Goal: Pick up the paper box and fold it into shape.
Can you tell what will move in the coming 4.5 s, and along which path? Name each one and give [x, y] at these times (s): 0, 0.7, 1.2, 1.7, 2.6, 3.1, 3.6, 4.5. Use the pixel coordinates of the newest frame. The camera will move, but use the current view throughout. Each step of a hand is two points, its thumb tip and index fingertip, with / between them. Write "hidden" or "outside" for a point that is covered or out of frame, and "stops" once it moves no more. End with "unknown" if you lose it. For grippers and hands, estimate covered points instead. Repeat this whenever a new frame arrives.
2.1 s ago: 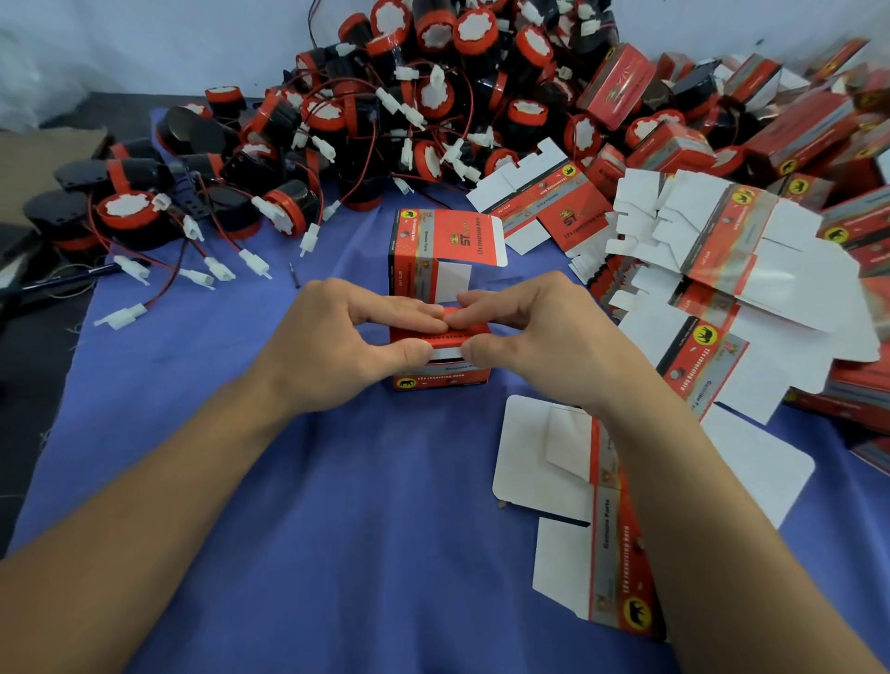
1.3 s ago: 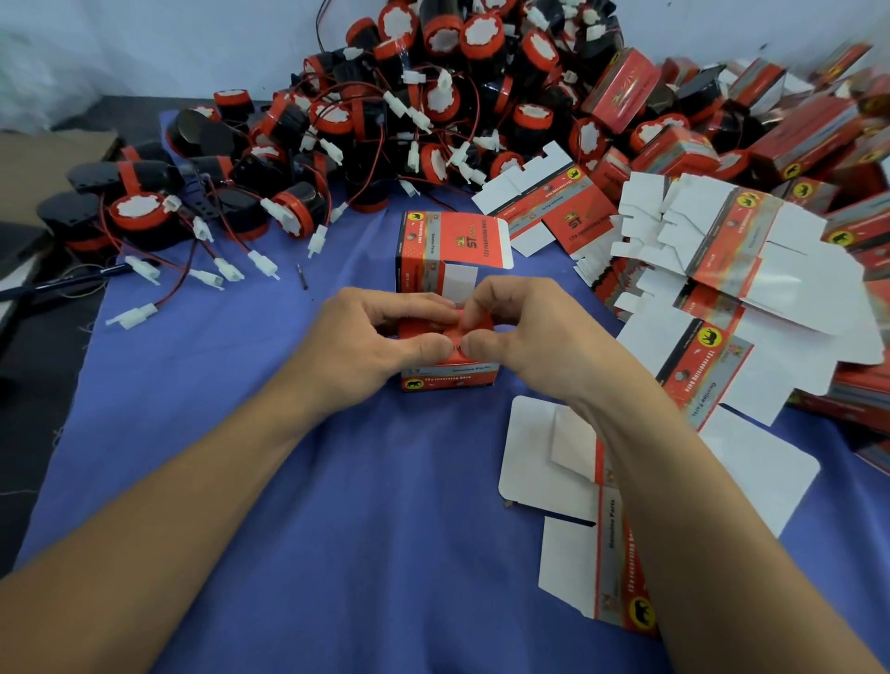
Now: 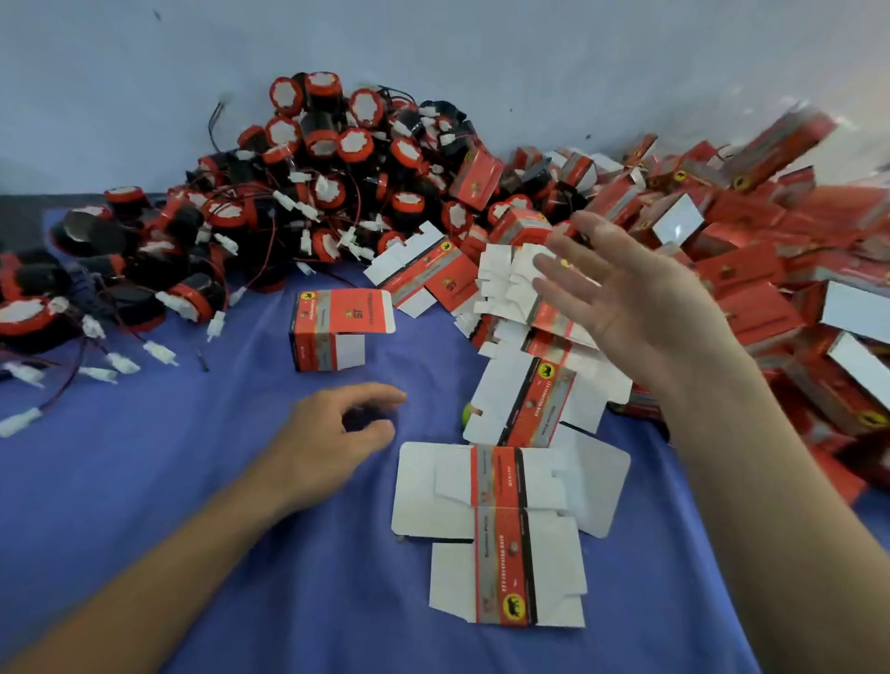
red and white foldable paper box: [498, 531] [400, 364] [318, 362] [342, 318] [333, 394] [336, 375] [342, 377] [343, 393]
left hand: [385, 427]/[408, 402] [349, 365]/[360, 346] [288, 335]/[319, 346] [361, 357]/[334, 292] [289, 384]/[321, 335] [296, 346]/[315, 323] [320, 369]/[321, 313] [329, 379]/[337, 330]
right hand: [584, 231]/[569, 224] [443, 312]/[436, 309] [310, 421]/[316, 348] [372, 365]/[348, 353] [346, 430]/[335, 377] [366, 369]/[367, 363] [368, 391]/[370, 370] [345, 402]/[340, 387]

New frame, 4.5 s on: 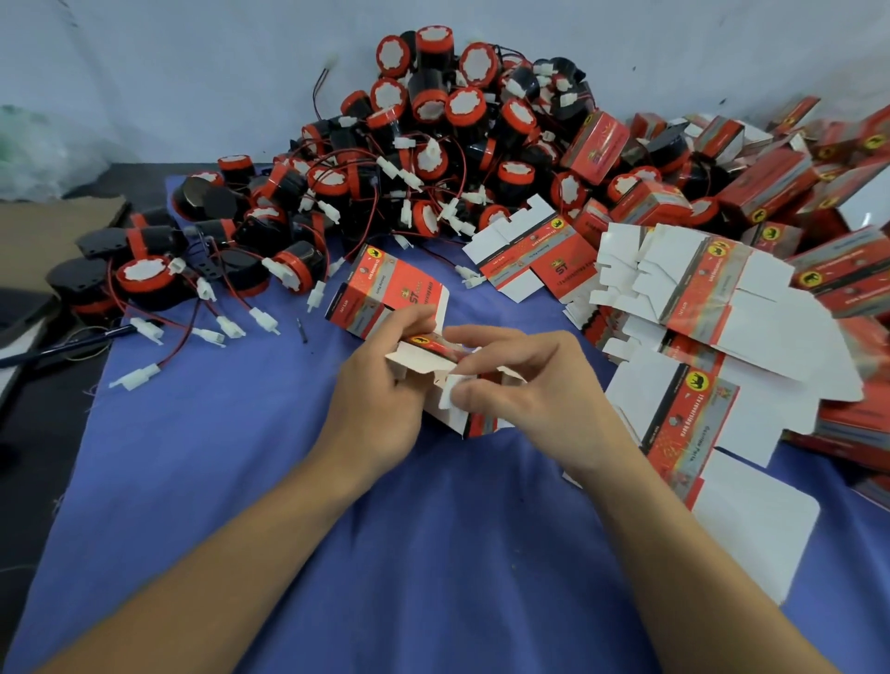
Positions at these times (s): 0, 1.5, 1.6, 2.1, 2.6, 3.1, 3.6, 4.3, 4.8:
red and white foldable paper box: [448, 382] [452, 385] [450, 384] [471, 387] [473, 394] [474, 390] [466, 400] [395, 349] [406, 349]
left hand: [427, 363]/[440, 310] [430, 383]/[460, 365] [444, 378]/[459, 350] [451, 373]/[466, 334] [461, 380]/[462, 339] [439, 343]/[464, 331] [453, 345]/[466, 337] [352, 337]/[374, 284] [363, 337]/[401, 306]
right hand: [450, 393]/[448, 376] [463, 383]/[439, 347] [464, 381]/[440, 348] [491, 331]/[459, 343] [491, 335]/[446, 339] [507, 314]/[455, 325] [497, 319]/[444, 341] [485, 270]/[466, 247] [412, 236]/[423, 229]

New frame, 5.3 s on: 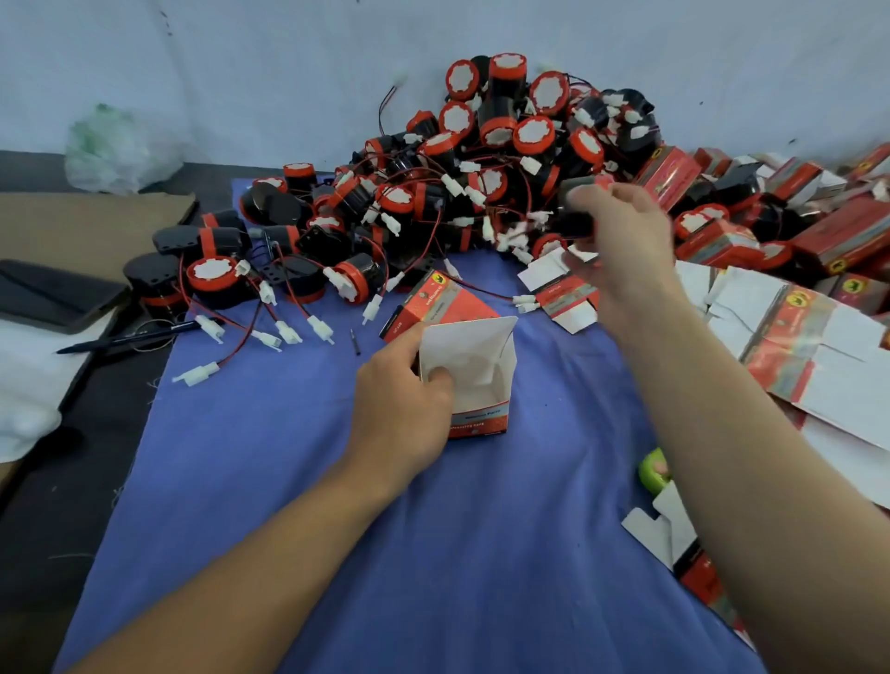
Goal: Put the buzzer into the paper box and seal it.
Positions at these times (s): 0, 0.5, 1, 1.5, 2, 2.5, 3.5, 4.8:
red and white foldable paper box: [469, 378] [478, 389] [466, 425] [480, 383] [505, 399] [515, 402] [505, 398] [514, 400]
red and black wired buzzer: [581, 204] [547, 427] [515, 367] [493, 409] [482, 403] [498, 409] [494, 410] [490, 406]
left hand: [437, 369]/[469, 336] [460, 354]/[486, 336] [453, 329]/[489, 355] [483, 381]/[503, 340] [515, 403]/[473, 304] [539, 419]/[510, 330] [541, 409]/[500, 355] [526, 404]/[504, 358]
right hand: [569, 191]/[577, 187] [508, 460]/[534, 400] [481, 410]/[540, 337] [477, 404]/[490, 393] [568, 395]/[555, 402] [602, 331]/[609, 356] [556, 398]/[562, 400] [596, 369]/[580, 337]

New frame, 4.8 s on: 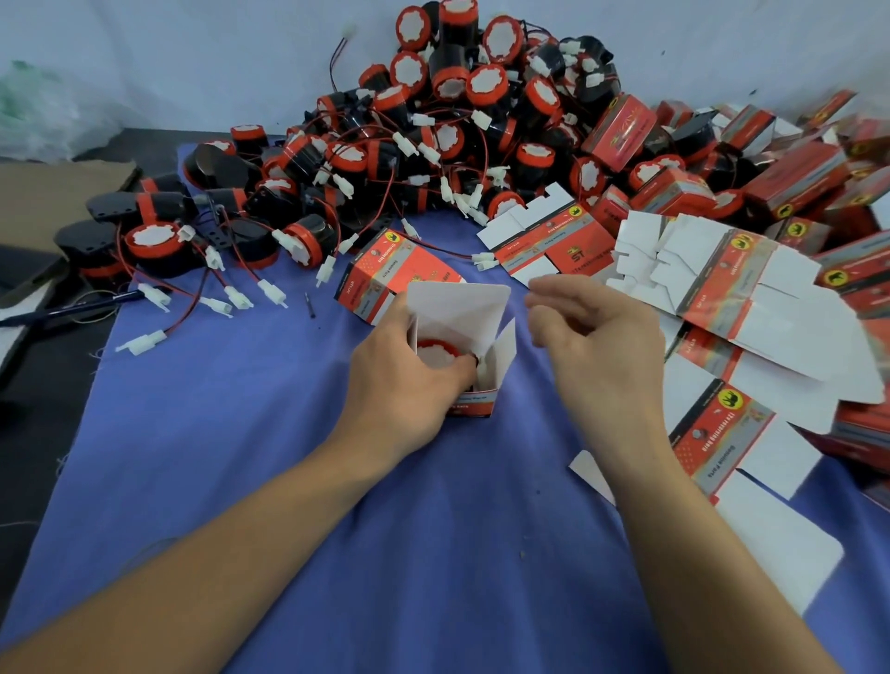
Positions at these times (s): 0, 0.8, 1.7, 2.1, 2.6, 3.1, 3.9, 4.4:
red and white foldable paper box: [463, 350] [457, 372] [458, 380] [470, 364] [474, 367] [484, 371] stops
left hand: [476, 354]/[451, 309] [453, 358]/[468, 326] [450, 395]/[463, 343] [473, 374]/[473, 303] [462, 405]/[464, 293] [465, 367]/[494, 331] [458, 406]/[488, 349] [455, 391]/[474, 352]
right hand: [543, 316]/[526, 285] [476, 348]/[464, 321] [484, 385]/[457, 349] [504, 353]/[482, 326] [497, 392]/[468, 358] [510, 375]/[493, 342] [503, 392]/[487, 353] [504, 405]/[486, 357]

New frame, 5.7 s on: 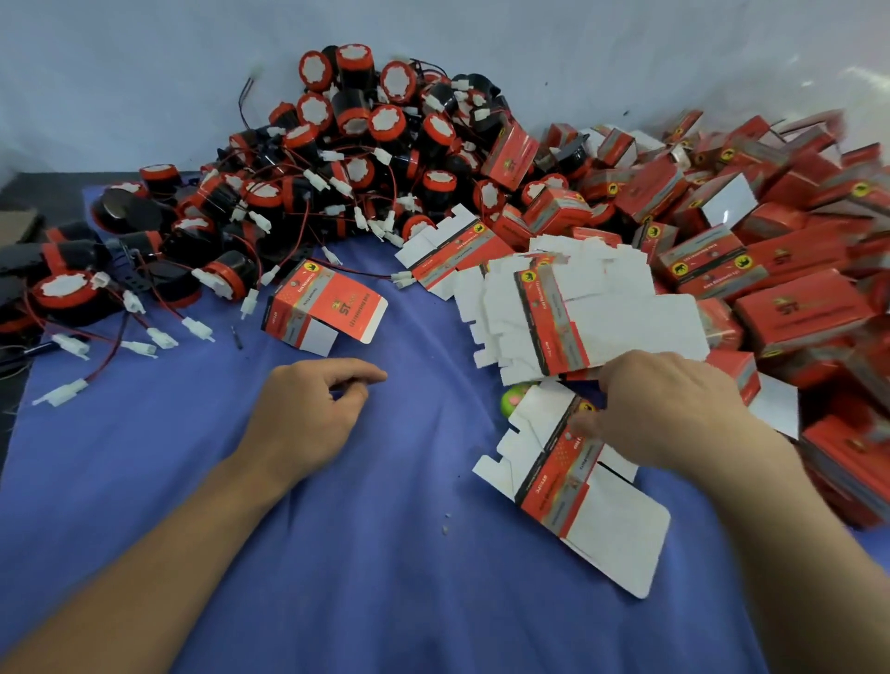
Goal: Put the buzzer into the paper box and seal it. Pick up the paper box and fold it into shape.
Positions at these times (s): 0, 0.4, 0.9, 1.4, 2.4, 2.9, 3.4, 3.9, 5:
red and white foldable paper box: [567, 472] [538, 422] [633, 235] [530, 270] [438, 340] [405, 333] [397, 354] [362, 327] [397, 361]
stack of flat red and white box blanks: [577, 313] [558, 315] stops
left hand: [359, 383]/[385, 376] [360, 383]/[386, 376] [448, 462]/[418, 460] [430, 404]/[432, 371] [399, 394]/[401, 326] [326, 322]/[367, 312] [404, 377]/[422, 337] [353, 332]/[374, 306] [396, 353]/[390, 314]
right hand: [568, 407]/[611, 403] [555, 353]/[566, 370] [705, 237]/[711, 225] [572, 277]/[573, 265] [491, 318]/[469, 316] [462, 331]/[448, 313] [435, 348]/[447, 301] [367, 401]/[360, 332] [428, 331]/[432, 334]

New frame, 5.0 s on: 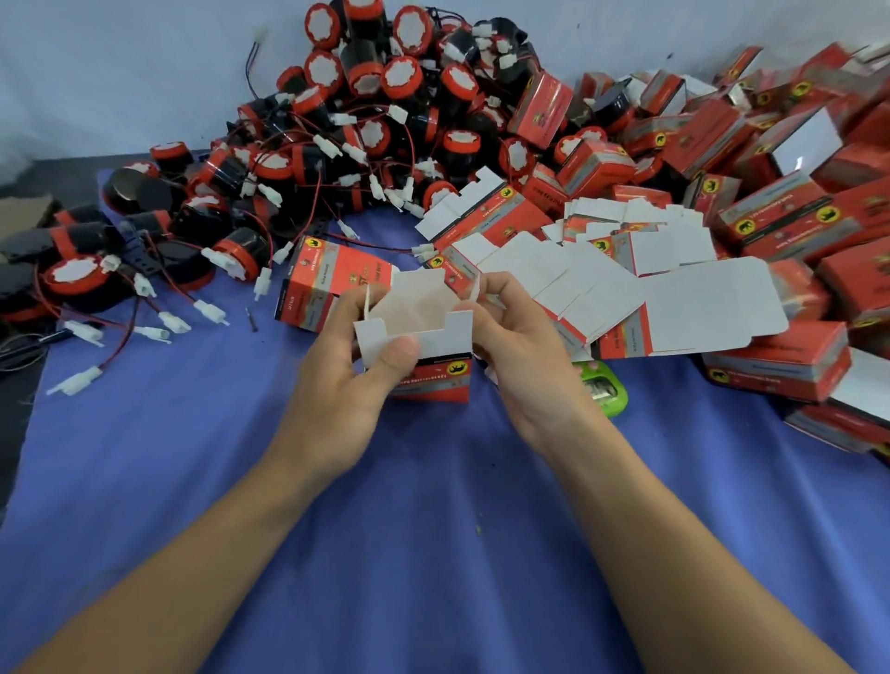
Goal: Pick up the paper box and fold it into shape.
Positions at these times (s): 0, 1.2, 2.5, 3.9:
red and white foldable paper box: [417, 341] [419, 360] [428, 366] [392, 357]
left hand: [417, 332]/[410, 287] [398, 341]/[396, 291] [412, 349]/[432, 317] [333, 296]/[357, 276]
right hand: [453, 306]/[458, 309] [428, 325]/[408, 319] [436, 355]/[423, 315] [423, 333]/[398, 297]

